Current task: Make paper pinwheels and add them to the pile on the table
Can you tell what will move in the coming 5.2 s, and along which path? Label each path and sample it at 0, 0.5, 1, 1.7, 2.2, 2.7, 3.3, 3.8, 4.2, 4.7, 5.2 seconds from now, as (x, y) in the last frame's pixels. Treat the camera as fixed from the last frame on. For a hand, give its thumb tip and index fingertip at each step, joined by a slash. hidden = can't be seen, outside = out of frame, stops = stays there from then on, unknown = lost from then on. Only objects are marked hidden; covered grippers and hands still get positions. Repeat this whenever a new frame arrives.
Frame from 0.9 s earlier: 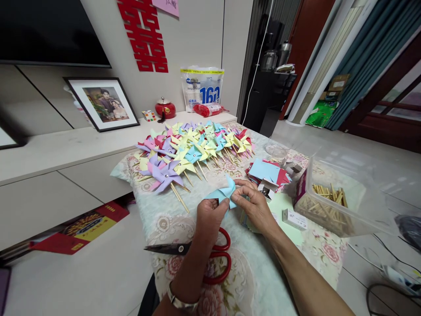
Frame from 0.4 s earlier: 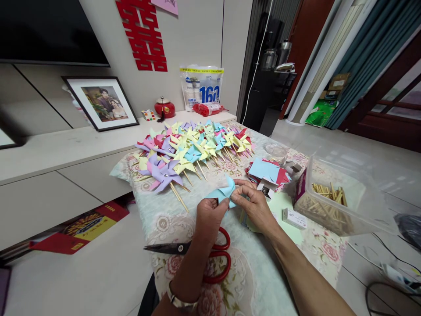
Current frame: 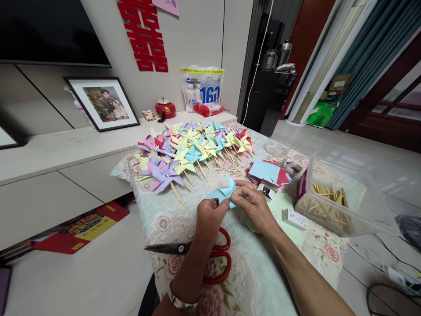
light blue paper pinwheel: (224, 192) (224, 192) (228, 193) (228, 194) (230, 194) (229, 195) (229, 196) (229, 198) (228, 197) (216, 192) (227, 192)
left hand: (232, 199)/(234, 198) (232, 199)/(232, 200) (234, 199)/(234, 203) (233, 200)/(231, 197) (234, 200)/(232, 202) (234, 198)/(232, 194) (231, 198)/(228, 194) (231, 198)/(231, 196) (230, 196)/(230, 194) (216, 192)/(215, 189) (227, 194)/(227, 189)
right hand: (232, 196)/(232, 201) (230, 197)/(232, 199) (230, 197)/(238, 173) (229, 198)/(232, 180) (230, 198)/(231, 189) (235, 192)/(235, 181) (329, 196)/(324, 197) unknown

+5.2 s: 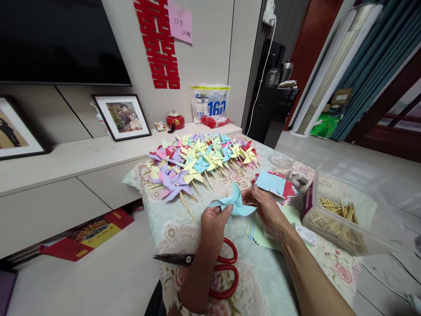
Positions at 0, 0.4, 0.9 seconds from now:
light blue paper pinwheel: (236, 203) (239, 201) (243, 229)
left hand: (236, 204)/(235, 200) (236, 207)/(233, 205) (206, 196)/(220, 198)
right hand: (248, 188)/(241, 199) (234, 207)/(236, 207) (243, 235)/(243, 229)

